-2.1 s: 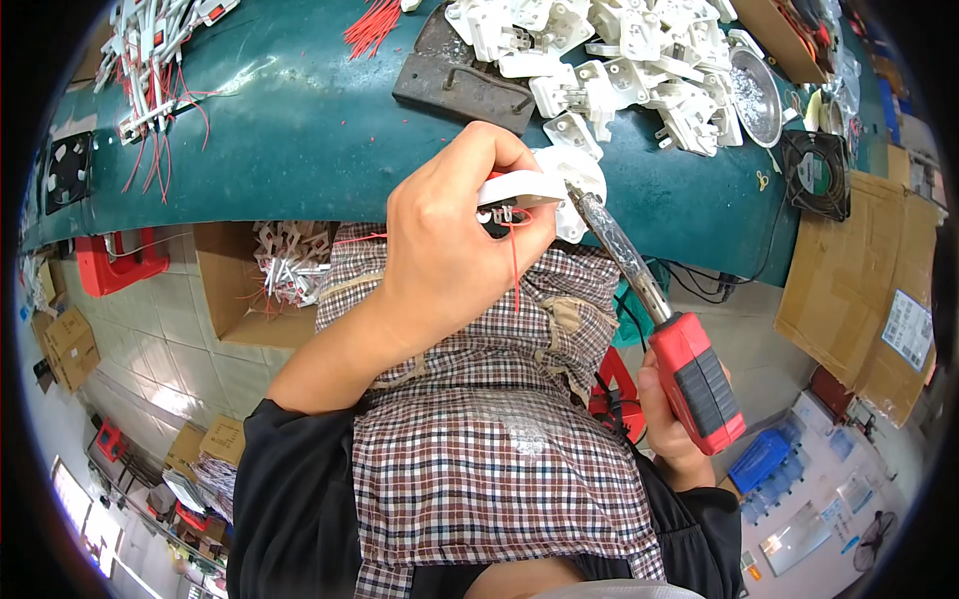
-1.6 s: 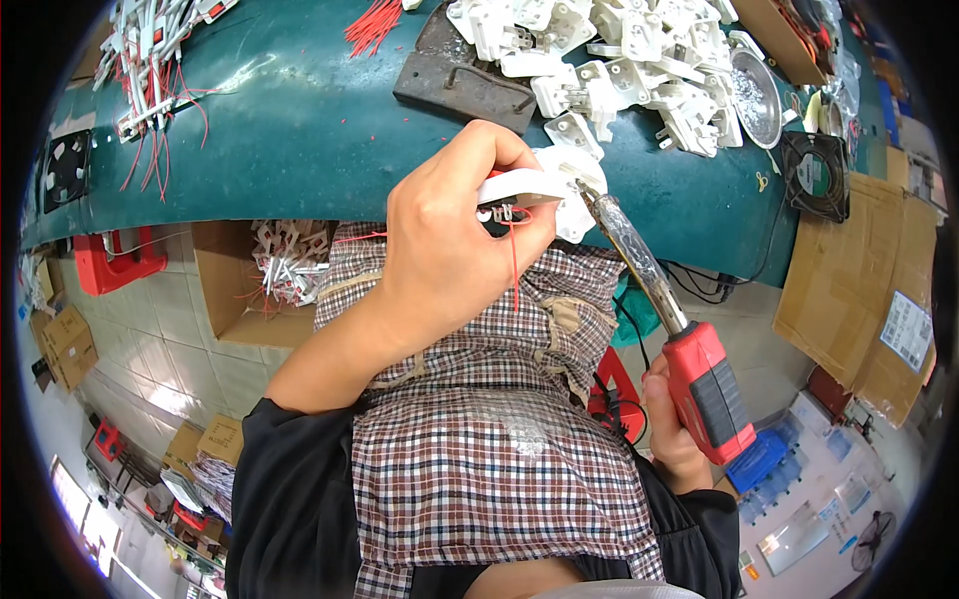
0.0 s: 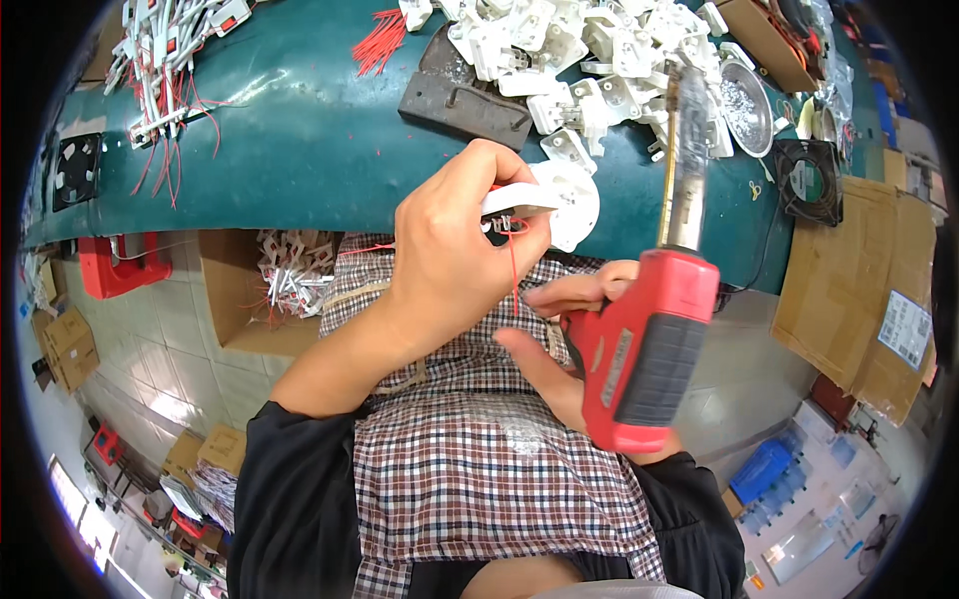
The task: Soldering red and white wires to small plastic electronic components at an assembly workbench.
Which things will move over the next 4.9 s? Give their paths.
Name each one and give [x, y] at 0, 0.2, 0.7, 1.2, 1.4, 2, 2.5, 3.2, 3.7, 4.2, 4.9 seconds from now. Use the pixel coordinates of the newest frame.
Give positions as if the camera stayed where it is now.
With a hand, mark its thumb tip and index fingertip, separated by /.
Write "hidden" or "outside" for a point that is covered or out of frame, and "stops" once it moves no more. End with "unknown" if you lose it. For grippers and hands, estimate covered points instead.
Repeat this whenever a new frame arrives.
red soldering gun: [659, 311] [671, 296] [713, 245] [678, 227] [681, 228] [749, 360] [702, 367] [702, 364] [700, 365] [787, 334] [731, 165]
white switch housing with red wires: [518, 202] [519, 201] [525, 192] [501, 186] [508, 190] [511, 189] [511, 188] [514, 189] [512, 191] [515, 188] [505, 189]
left hand: [537, 205]/[516, 188] [537, 215]/[519, 186] [515, 212]/[541, 169] [537, 230]/[535, 217] [538, 228]/[538, 219] [543, 228]/[542, 219] [544, 230]/[546, 218] [547, 235]/[552, 217] [548, 236]/[551, 218] [545, 233]/[549, 219] [542, 230]/[544, 217]
right hand: [505, 341]/[592, 269] [526, 312]/[589, 263] [577, 252]/[639, 218] [561, 249]/[627, 207] [556, 248]/[640, 213] [685, 377]/[709, 336] [655, 399]/[666, 378] [660, 393]/[675, 378] [662, 391]/[676, 378] [724, 338]/[733, 322] [681, 177]/[724, 165]

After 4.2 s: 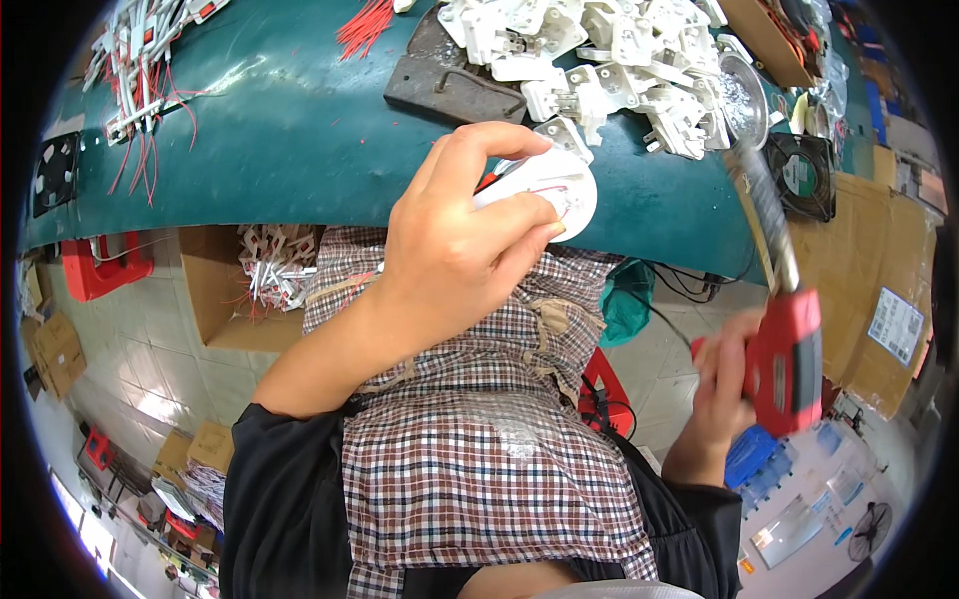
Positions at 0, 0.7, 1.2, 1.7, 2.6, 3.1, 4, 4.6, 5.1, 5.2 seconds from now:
red soldering gun: [784, 329] [727, 155] [719, 112] [748, 133] [628, 269] [563, 255] [723, 217] [723, 205] [694, 208] [680, 213]
white switch housing with red wires: [503, 180] [492, 181] [460, 155] [192, 271] hidden hidden hidden hidden hidden hidden
white plastic plug base: [562, 199] [555, 196] [557, 202] [226, 287] hidden hidden hidden hidden hidden hidden
white switch housing with red wires: [117, 130] [117, 130] [117, 130] [117, 130] [119, 129] hidden [532, 184] [560, 215] [505, 239] [496, 239]
white plastic plug base: [677, 136] [677, 136] [677, 136] [677, 136] [581, 193] [535, 190] [552, 218] [563, 207] stops
left hand: [535, 227]/[540, 212] [532, 223]/[534, 211] [514, 229]/[503, 210] [215, 299]/[210, 291] [130, 124]/[108, 147] [71, 151]/[57, 157] [500, 238]/[547, 144] [521, 252]/[579, 176] [552, 262]/[532, 202] [544, 256]/[524, 198]
right hand: [720, 333]/[729, 316] [674, 166]/[720, 156] [666, 138]/[730, 131] [672, 150]/[733, 139] [587, 227]/[631, 232] [540, 250]/[586, 232] [574, 216]/[638, 175] [566, 240]/[643, 181] [571, 252]/[629, 197] [562, 251]/[620, 192]

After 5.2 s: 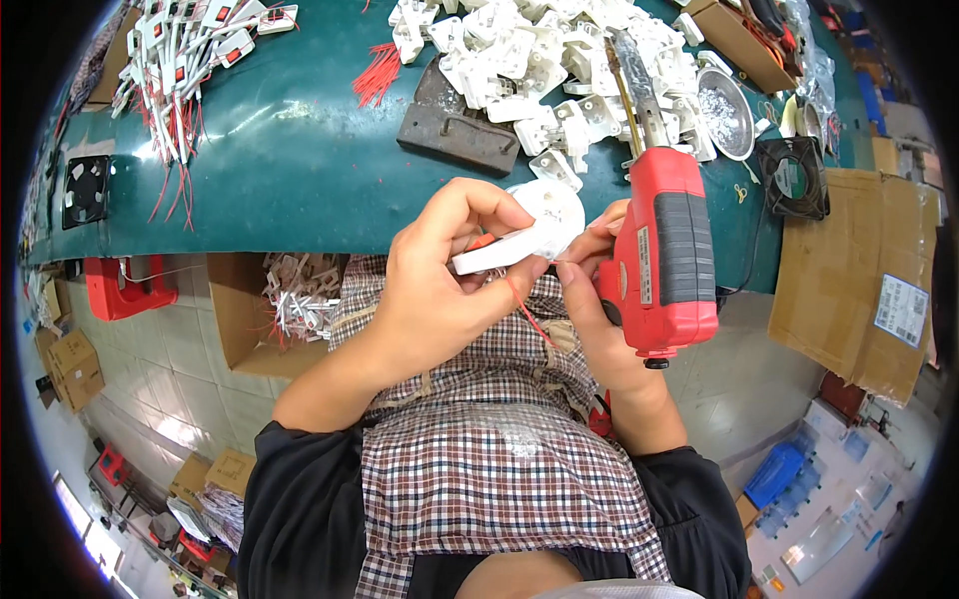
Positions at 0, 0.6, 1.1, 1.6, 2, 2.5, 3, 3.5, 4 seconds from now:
red soldering gun: [662, 225] [718, 334] [670, 365] [663, 360] [669, 368] [661, 364] [672, 367] [680, 297] [683, 240]
white switch housing with red wires: [496, 252] [498, 226] [509, 223] [506, 224] [504, 221] [503, 218] [501, 216] [504, 215] [504, 200]
left hand: [542, 270]/[522, 220] [518, 222]/[504, 200] [522, 215]/[507, 195] [522, 216]/[508, 197] [524, 222]/[510, 196] [530, 225]/[512, 195] [532, 224]/[511, 195] [531, 224]/[511, 195] [519, 227]/[532, 183]
right hand: [560, 267]/[606, 211] [644, 383]/[671, 320] [610, 399]/[620, 376] [605, 393]/[618, 375] [607, 397]/[624, 374] [606, 393]/[618, 375] [611, 397]/[622, 381] [560, 334]/[617, 274] [570, 268]/[616, 227]

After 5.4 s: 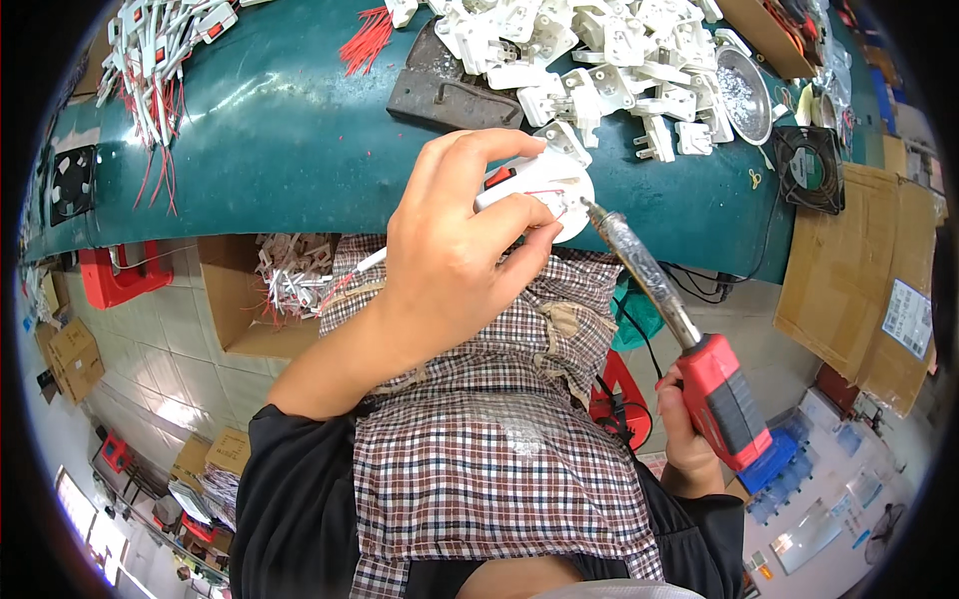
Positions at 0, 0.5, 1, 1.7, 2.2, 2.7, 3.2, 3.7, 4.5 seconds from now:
red soldering gun: [710, 371] [692, 359] [700, 362] [719, 366] [735, 150] [733, 161] [740, 176] [728, 220] [669, 175]
white switch housing with red wires: [509, 180] [509, 178] [510, 176] [510, 175] [505, 175] [505, 165] [371, 203] hidden hidden
white plastic plug base: [562, 202] [560, 202] [560, 201] [559, 200] [559, 203] [558, 197] [420, 262] hidden hidden
white plastic plug base: [656, 139] [656, 139] [656, 139] [656, 139] [656, 139] [677, 158] [682, 169] [590, 190] [560, 209]
left hand: [537, 225]/[539, 217] [540, 227]/[539, 217] [541, 230]/[540, 217] [541, 230]/[540, 217] [535, 228]/[535, 215] [542, 216]/[532, 208] [388, 273]/[365, 263] [333, 266]/[335, 238] [529, 242]/[545, 217]
right hand: [655, 389]/[668, 371] [651, 376]/[666, 367] [662, 385]/[674, 372] [667, 387]/[679, 375] [673, 172]/[720, 160] [682, 180]/[722, 169] [693, 192]/[723, 177] [610, 222]/[664, 188] [592, 200]/[629, 165]

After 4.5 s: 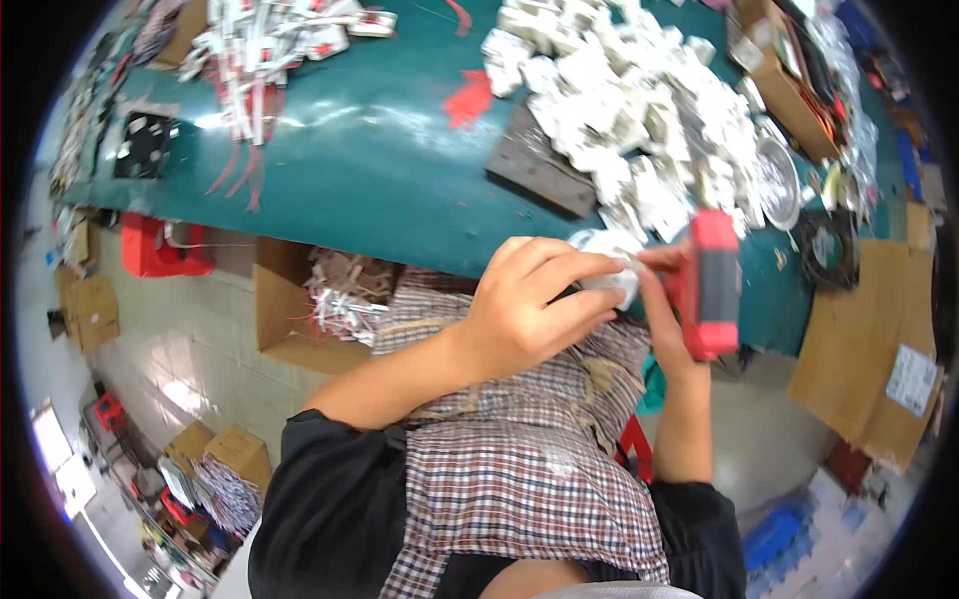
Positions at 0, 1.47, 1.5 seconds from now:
white plastic plug base: [614, 279] [637, 299] [637, 299]
left hand: [589, 304]/[609, 284] [306, 44]/[276, 38] [283, 35]/[256, 34]
right hand: [642, 274]/[676, 247] [700, 266]/[722, 260] [701, 267]/[723, 262]

